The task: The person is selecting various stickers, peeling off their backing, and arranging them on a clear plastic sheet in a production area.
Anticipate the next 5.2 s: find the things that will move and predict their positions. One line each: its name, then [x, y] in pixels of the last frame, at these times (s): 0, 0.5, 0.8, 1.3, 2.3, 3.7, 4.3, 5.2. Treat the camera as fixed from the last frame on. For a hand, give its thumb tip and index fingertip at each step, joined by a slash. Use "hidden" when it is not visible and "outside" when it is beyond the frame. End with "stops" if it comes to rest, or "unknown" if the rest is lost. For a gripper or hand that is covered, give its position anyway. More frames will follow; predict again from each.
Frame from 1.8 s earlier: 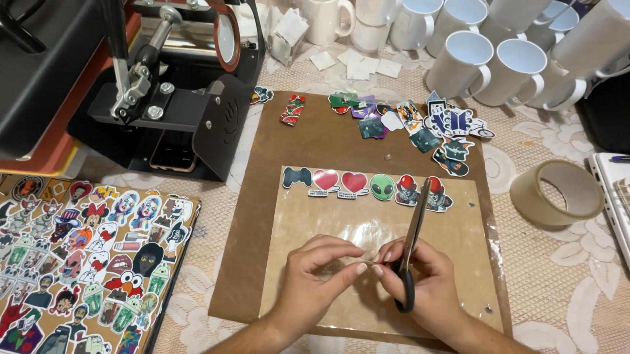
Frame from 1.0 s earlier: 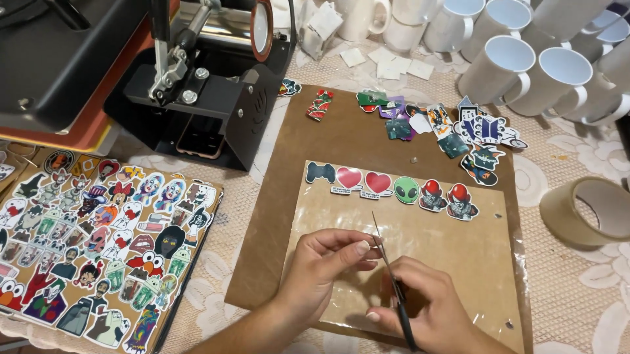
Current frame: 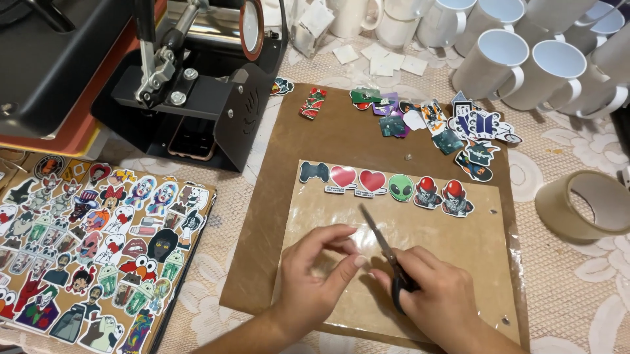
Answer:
black-handled scissors: [393, 262] [379, 265] [378, 276] [379, 295] stops
Hello Kitty sticker: [413, 119] [413, 119] [413, 119] [413, 119] [424, 104] [392, 293] [392, 293] [488, 201]
dark teal square sticker: [447, 141] [447, 141] [447, 141] [447, 140] hidden [471, 132] stops
rolled clear tape strip: [362, 258] [365, 245] hidden hidden hidden hidden hidden hidden
left hand: [361, 258]/[354, 233] [358, 244]/[358, 231] [352, 243]/[354, 225] [367, 263]/[361, 209] [368, 267]/[359, 208] outside/[372, 337] [374, 303]/[368, 279] [377, 287]/[360, 216]
right hand: [377, 271]/[390, 264] [383, 268]/[386, 257] [391, 319]/[373, 258] [441, 157]/[449, 133] [434, 97]/[432, 98] [409, 283]/[407, 289] [407, 288]/[405, 288] [490, 190]/[484, 176]

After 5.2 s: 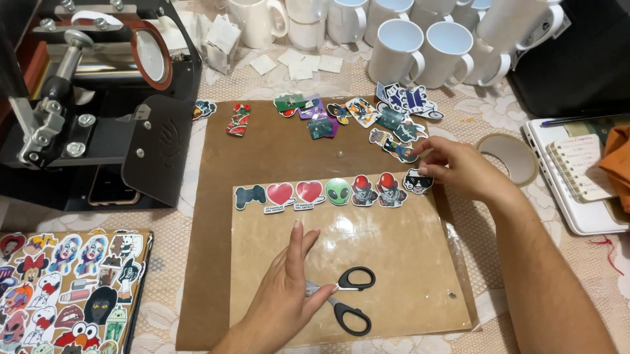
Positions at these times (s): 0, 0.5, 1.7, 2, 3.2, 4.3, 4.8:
black-handled scissors: [333, 295] [333, 295] [333, 295] [333, 295] [333, 295] [344, 273] [335, 291]
rolled clear tape strip: hidden hidden hidden hidden [336, 274] [298, 247] [310, 257]
left hand: [333, 288]/[297, 227] [333, 288]/[297, 226] [333, 289]/[297, 223] [333, 290]/[299, 226] [327, 283]/[307, 228] [295, 251]/[294, 249] [304, 259]/[309, 252]
right hand: [419, 169]/[412, 157] [416, 172]/[409, 164] [445, 154]/[438, 158] [431, 200]/[414, 183] [350, 275]/[352, 274] [361, 307]/[351, 269] [325, 331]/[327, 295]

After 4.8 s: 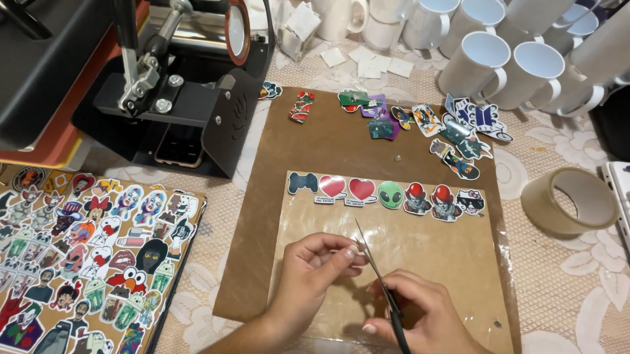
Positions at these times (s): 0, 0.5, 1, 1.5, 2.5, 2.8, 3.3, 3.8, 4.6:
black-handled scissors: [385, 290] [387, 283] [382, 276] [382, 283] [397, 280] stops
red-haired clown sticker: [350, 106] [350, 106] [350, 106] [350, 106] [348, 105] [343, 138] [332, 216] [330, 219] [336, 219]
rolled clear tape strip: [360, 251] [363, 255] [363, 250] [374, 259] hidden hidden hidden hidden hidden
left hand: [355, 252]/[359, 246] [359, 253]/[364, 248] [357, 255]/[361, 250] [356, 263]/[372, 260] [319, 265]/[302, 200] [298, 231]/[264, 177] [310, 252]/[280, 227] [313, 260]/[314, 254] [312, 246]/[314, 215]
right hand: [363, 327]/[368, 293] [364, 313]/[368, 287] [387, 281]/[388, 273] [400, 318]/[380, 264] [347, 115]/[349, 92] [353, 94]/[359, 94] [350, 207]/[341, 211] [354, 221]/[354, 233] [357, 219]/[360, 232]

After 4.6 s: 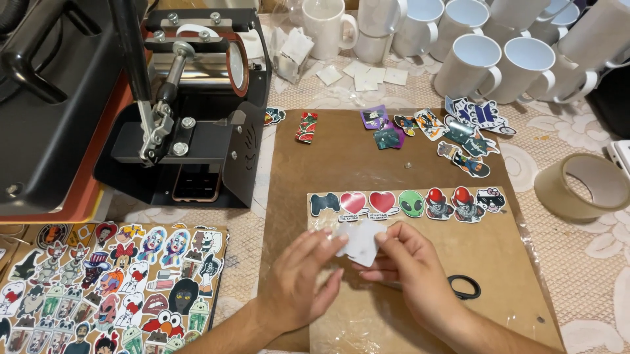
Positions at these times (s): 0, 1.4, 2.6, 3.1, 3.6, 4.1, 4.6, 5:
red-haired clown sticker: [360, 241] [324, 234] stops
green rectangular sticker: hidden [412, 265] [412, 265] [414, 266] [407, 268] [390, 308] [388, 310] [389, 303]
left hand: [340, 269]/[339, 241] [335, 281]/[292, 192] [327, 260]/[327, 223] [341, 278]/[345, 239] [355, 296]/[368, 286] [367, 323]/[382, 310] [362, 324]/[383, 309] [374, 322]/[368, 273]
right hand: [378, 236]/[383, 248] [327, 217]/[328, 201] [432, 246]/[430, 241] [424, 282]/[424, 258] [412, 283]/[413, 261] [391, 327]/[389, 292] [388, 329]/[388, 294] [395, 322]/[383, 294]

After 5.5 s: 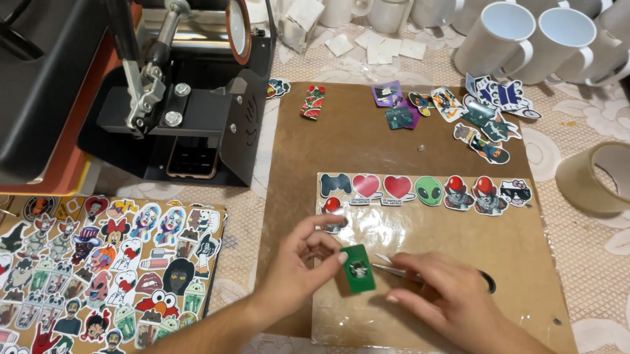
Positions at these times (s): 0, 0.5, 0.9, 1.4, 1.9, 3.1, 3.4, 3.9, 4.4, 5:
green rectangular sticker: [357, 268] [328, 261] [323, 256] stops
clear tape piece: hidden hidden hidden hidden hidden [257, 87] [232, 82] [237, 90] [361, 262] [352, 259]
left hand: [344, 259]/[342, 221] [324, 246]/[318, 199] [317, 241]/[309, 189] [318, 239]/[303, 186] [318, 241]/[320, 195] [338, 233]/[343, 225] [329, 229]/[334, 230] [330, 230]/[335, 227] [357, 281]/[325, 243] [340, 298]/[346, 301]
right hand: [391, 299]/[394, 262] [352, 305]/[347, 294] [341, 289]/[325, 268] [341, 291]/[325, 262] [346, 295]/[325, 263] [254, 88]/[259, 100] [229, 77]/[244, 91] [234, 90]/[242, 92] [377, 261]/[384, 272] [374, 246]/[384, 254]

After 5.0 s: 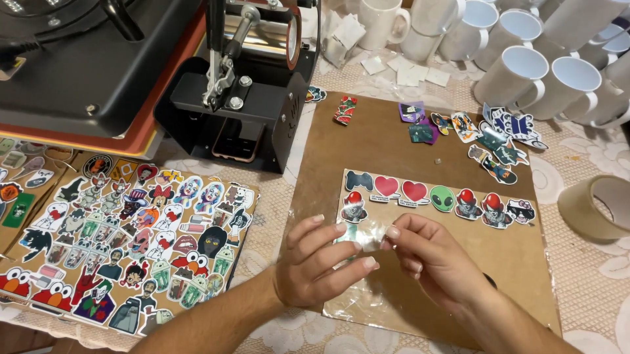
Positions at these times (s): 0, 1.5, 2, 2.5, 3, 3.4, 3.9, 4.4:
clear tape piece: [372, 236] [392, 259] [388, 258] [384, 258] [387, 260] [402, 256] [386, 263] [385, 255]
left hand: [361, 261]/[368, 261] [376, 261]/[376, 212] [378, 264]/[380, 254] [377, 261]/[382, 248] [375, 264]/[381, 254] [367, 246]/[374, 221] [383, 269]/[384, 255] [377, 259]/[377, 244]
right hand: [390, 231]/[397, 240] [405, 273]/[403, 254] [411, 292]/[408, 223] [399, 264]/[395, 258] [397, 277]/[396, 264] [410, 267]/[409, 262] [395, 273]/[393, 265] [398, 267]/[396, 256]

